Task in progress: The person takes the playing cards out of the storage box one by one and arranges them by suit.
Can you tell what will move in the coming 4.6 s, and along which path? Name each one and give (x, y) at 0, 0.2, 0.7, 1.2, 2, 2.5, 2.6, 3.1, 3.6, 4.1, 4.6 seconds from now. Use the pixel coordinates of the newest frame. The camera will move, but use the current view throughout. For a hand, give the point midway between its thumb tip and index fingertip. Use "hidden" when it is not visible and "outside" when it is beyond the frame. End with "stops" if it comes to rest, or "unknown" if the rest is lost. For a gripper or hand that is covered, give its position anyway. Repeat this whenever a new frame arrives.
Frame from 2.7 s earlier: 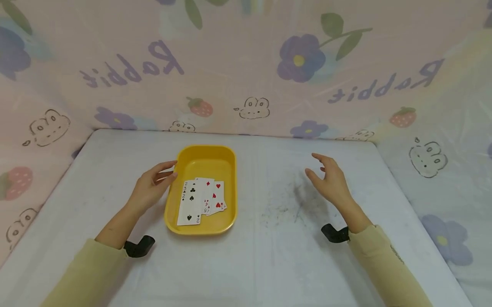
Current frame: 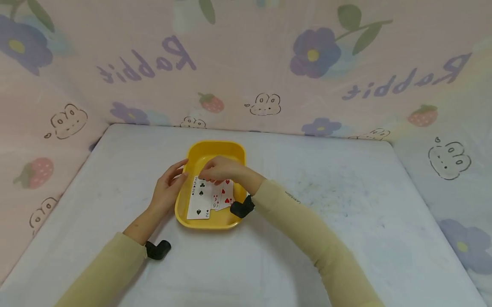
two of spades playing card: (200, 202) (200, 202) (200, 207) (205, 209) (204, 209) (204, 202) (205, 198) (213, 189) (237, 175) (263, 166) (267, 165)
right hand: (202, 179) (200, 183) (200, 190) (205, 194) (202, 193) (200, 185) (201, 182) (211, 171) (236, 158) (261, 150) (265, 151)

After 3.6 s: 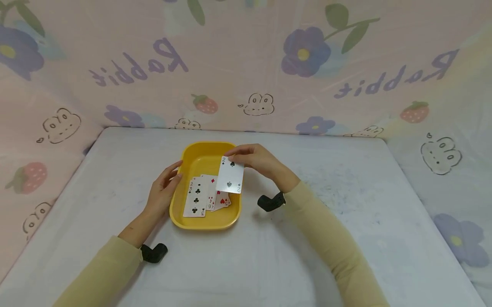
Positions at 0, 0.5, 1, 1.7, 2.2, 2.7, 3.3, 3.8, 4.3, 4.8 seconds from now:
two of spades playing card: (231, 175) (256, 165) (261, 164) stops
right hand: (230, 158) (255, 150) (259, 151) (259, 151) (261, 148) (263, 144) (245, 141) (216, 156) (199, 175) (197, 186)

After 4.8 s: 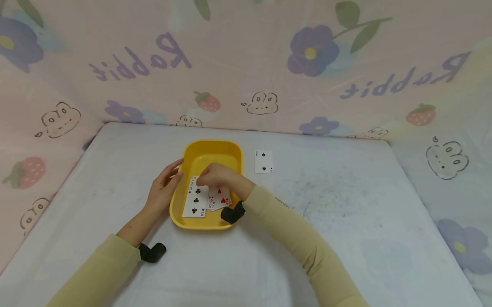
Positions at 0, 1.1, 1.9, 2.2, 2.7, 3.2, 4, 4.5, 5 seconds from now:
three of clubs playing card: (196, 200) (201, 208) (208, 193) (210, 184) (226, 175) (255, 166) (285, 162) (289, 163) (290, 163)
right hand: (198, 185) (200, 192) (204, 177) (209, 168) (225, 157) (255, 149) (286, 146) (290, 148) (290, 149)

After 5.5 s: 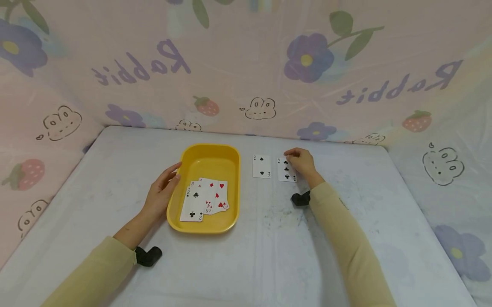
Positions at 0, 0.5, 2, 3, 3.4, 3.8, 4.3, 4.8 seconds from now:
two of clubs playing card: (194, 205) (194, 205) (194, 205) (199, 214) stops
right hand: (290, 155) (281, 147) (195, 182) (197, 197) (201, 198) (203, 201) (202, 199) (202, 203)

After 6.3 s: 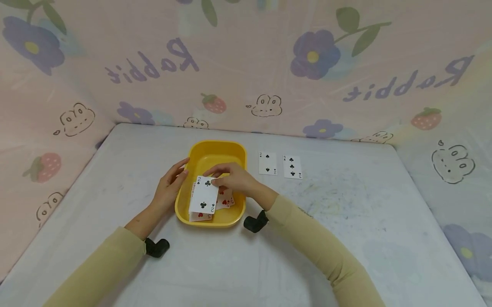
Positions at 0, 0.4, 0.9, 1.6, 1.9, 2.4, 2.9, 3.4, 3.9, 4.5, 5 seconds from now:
two of clubs playing card: (205, 194) (213, 187) (232, 178) (262, 168) (273, 163) (290, 160) (309, 161) (314, 165) (313, 166) (312, 168) (309, 168)
right hand: (209, 180) (219, 172) (236, 164) (268, 154) (281, 150) (299, 148) (316, 150) (321, 156) (318, 159) (315, 162) (297, 155)

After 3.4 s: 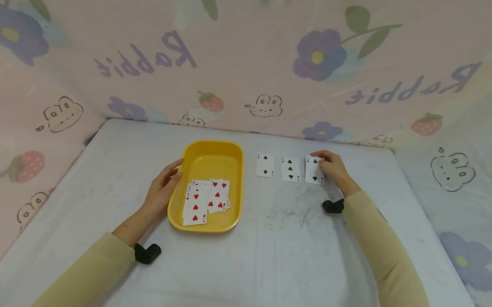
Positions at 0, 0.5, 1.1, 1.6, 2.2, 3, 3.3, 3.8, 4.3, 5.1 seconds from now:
right hand: (320, 158) (317, 162) (314, 165) (297, 157) (270, 159) (229, 157) (210, 163) (197, 179) (199, 186) (201, 193)

